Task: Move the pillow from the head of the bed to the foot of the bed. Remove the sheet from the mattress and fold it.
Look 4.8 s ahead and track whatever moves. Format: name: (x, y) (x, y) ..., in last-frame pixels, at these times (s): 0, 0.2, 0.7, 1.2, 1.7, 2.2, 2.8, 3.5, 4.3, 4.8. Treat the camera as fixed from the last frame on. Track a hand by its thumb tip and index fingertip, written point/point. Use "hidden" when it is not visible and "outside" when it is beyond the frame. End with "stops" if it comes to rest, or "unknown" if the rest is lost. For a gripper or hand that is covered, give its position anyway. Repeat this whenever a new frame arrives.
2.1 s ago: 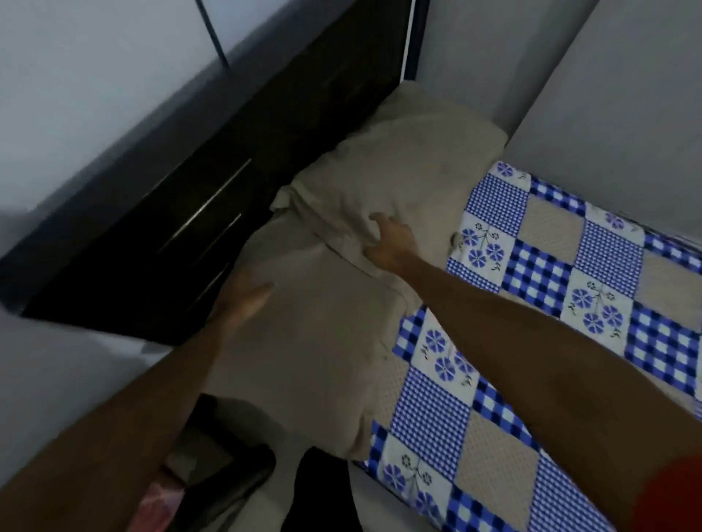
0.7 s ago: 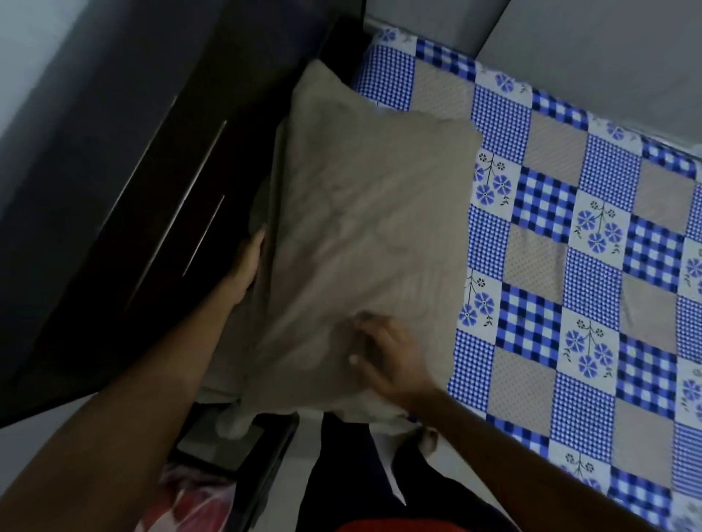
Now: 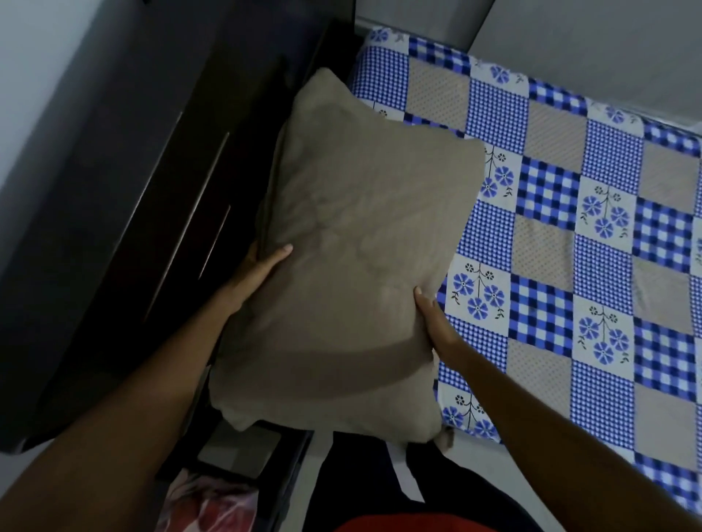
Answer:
beige pillow: (351, 269) (352, 264) (347, 260) (433, 272) (696, 358) outside outside outside outside outside
left hand: (292, 241)/(273, 235) (296, 236)/(271, 232) (295, 240)/(280, 242) (472, 304)/(418, 266) outside outside outside outside outside outside
right hand: (414, 281)/(413, 288) (418, 278)/(425, 276) (426, 268)/(412, 272) (644, 344)/(595, 318) outside outside outside outside outside outside

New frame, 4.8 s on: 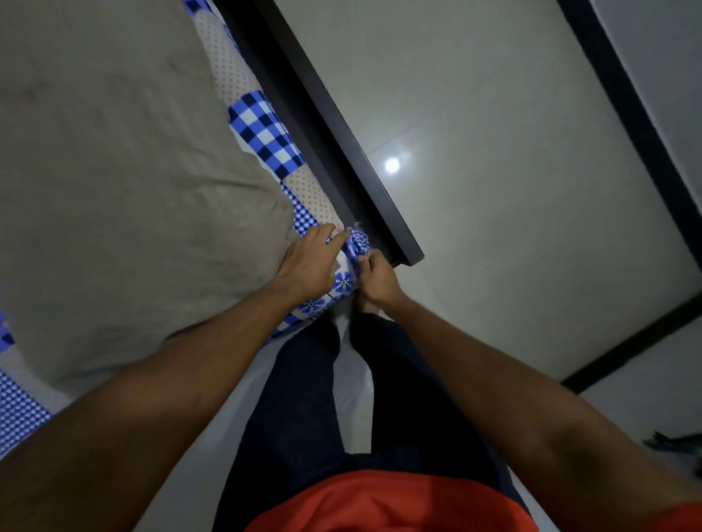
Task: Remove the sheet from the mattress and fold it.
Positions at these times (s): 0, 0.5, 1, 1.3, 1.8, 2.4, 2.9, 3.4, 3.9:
left hand: (329, 275)/(342, 233) (301, 286)/(296, 276) (319, 292)/(316, 262) (347, 189)/(335, 185) (323, 34)/(328, 39) outside outside outside outside
right hand: (361, 259)/(361, 268) (327, 282)/(322, 277) (328, 262)/(320, 264) (373, 156)/(370, 159) outside outside outside outside outside

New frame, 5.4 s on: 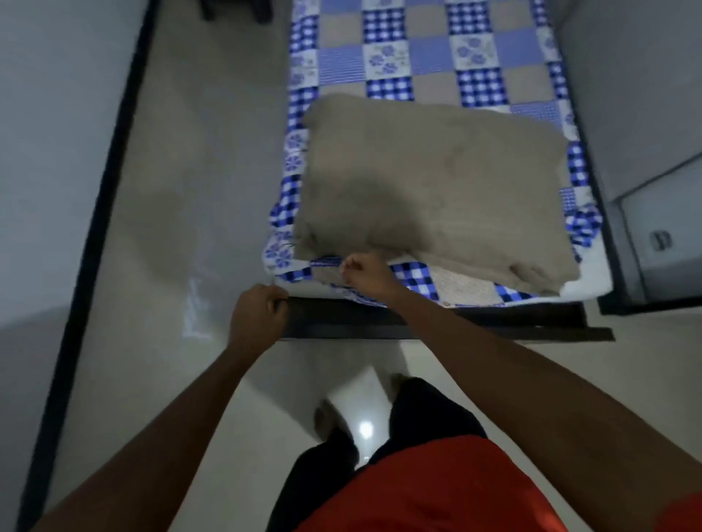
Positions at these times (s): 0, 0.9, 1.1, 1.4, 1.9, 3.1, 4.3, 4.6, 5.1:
blue checkered patchwork bed sheet: (422, 55) (422, 55) (422, 55) (422, 55) (422, 55) (422, 55) outside outside outside
left hand: (282, 305)/(285, 302) (221, 219)/(228, 218) (233, 197)/(237, 203) (240, 181)/(246, 184) (230, 84)/(235, 89) outside outside outside outside
right hand: (344, 273)/(348, 279) (302, 216)/(309, 215) (310, 215)/(316, 213) (283, 235)/(300, 231) (266, 126)/(270, 144) outside outside outside outside

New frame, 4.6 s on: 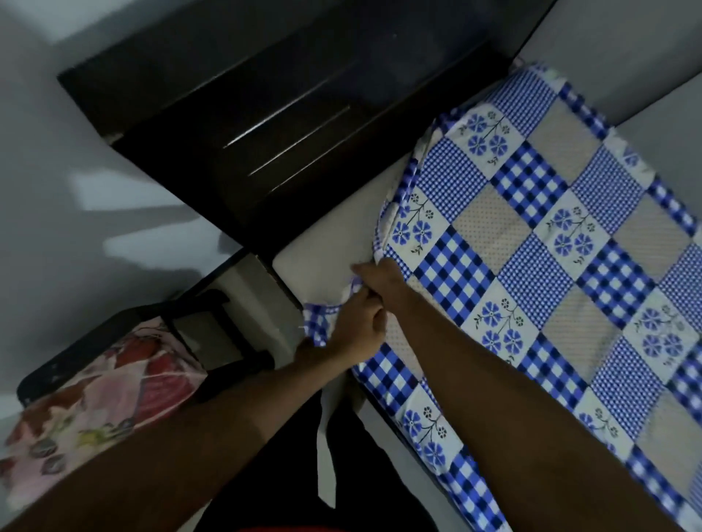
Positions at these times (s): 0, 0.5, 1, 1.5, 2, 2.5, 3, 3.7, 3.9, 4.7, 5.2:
blue checkered patchwork bed sheet: (548, 285) (582, 329) (561, 298) (539, 280) (533, 279) (535, 274) (555, 276) (552, 349) (554, 352) (544, 353) (571, 384)
left hand: (377, 309)/(379, 319) (373, 306)/(373, 311) (419, 178)/(409, 172) (500, 101)/(483, 100) (506, 70)/(494, 72) (530, 59)/(520, 62) (565, 137)/(562, 145) (427, 237)/(412, 213) (422, 260)/(406, 239) (457, 186)/(434, 149) (520, 209)/(513, 202)
right hand: (356, 262)/(366, 278) (408, 318)/(417, 323) (466, 200)/(471, 198) (504, 132)/(535, 135) (500, 133)/(531, 137) (496, 136)/(528, 138) (539, 168)/(532, 167) (435, 277)/(453, 279) (406, 317)/(423, 309) (386, 288)/(437, 287) (419, 320)/(430, 302)

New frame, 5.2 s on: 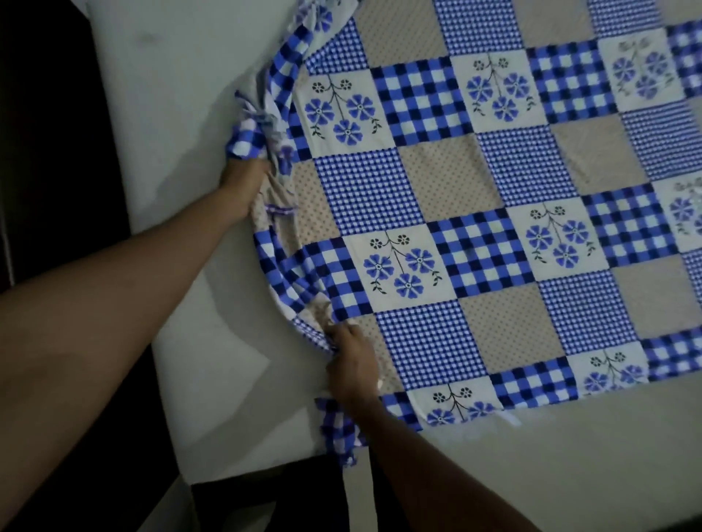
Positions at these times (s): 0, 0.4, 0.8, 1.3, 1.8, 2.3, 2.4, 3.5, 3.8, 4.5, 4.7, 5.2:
blue checkered patchwork bed sheet: (494, 208) (611, 193) (692, 184) outside outside (690, 180) outside outside stops
left hand: (275, 164)/(265, 159) (438, 147)/(438, 148) (664, 114)/(622, 116) outside outside outside outside outside outside outside outside outside
right hand: (341, 360)/(329, 331) (510, 363)/(503, 345) outside outside outside outside outside outside outside outside outside outside

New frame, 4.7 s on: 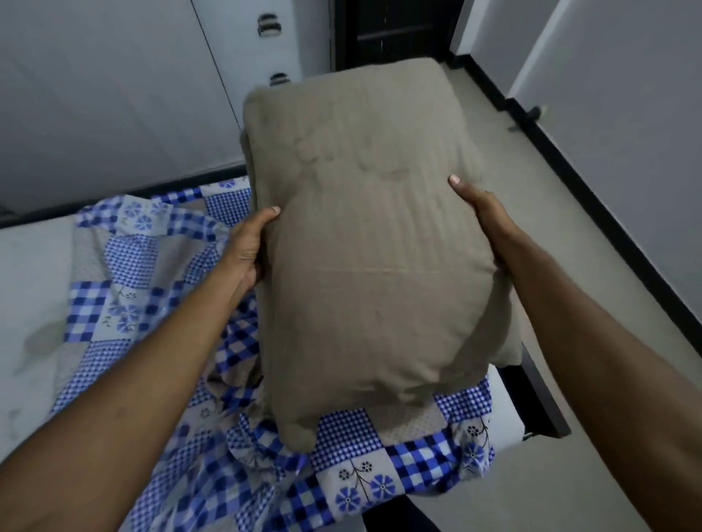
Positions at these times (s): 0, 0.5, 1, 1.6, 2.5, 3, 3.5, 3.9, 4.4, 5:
beige pillow: (373, 236) (34, 270) outside outside stops
blue checkered patchwork bed sheet: (214, 362) (214, 362) (214, 362) (166, 373) (252, 332) (251, 337) (300, 329) (345, 335) (336, 323) (388, 260)
left hand: (283, 208)/(286, 211) outside outside (124, 462)/(136, 431) (300, 406)/(278, 396) (293, 413)/(289, 407) (375, 442)/(369, 452) (355, 433)/(340, 441) (377, 388)/(376, 399) (470, 342)/(461, 339)
right hand: (446, 181)/(436, 197) outside outside (200, 424)/(222, 393) (261, 302)/(282, 290) (269, 235)/(273, 240) (352, 250)/(357, 237) (380, 273)/(386, 249) (355, 227)/(360, 228) (414, 137)/(412, 142)

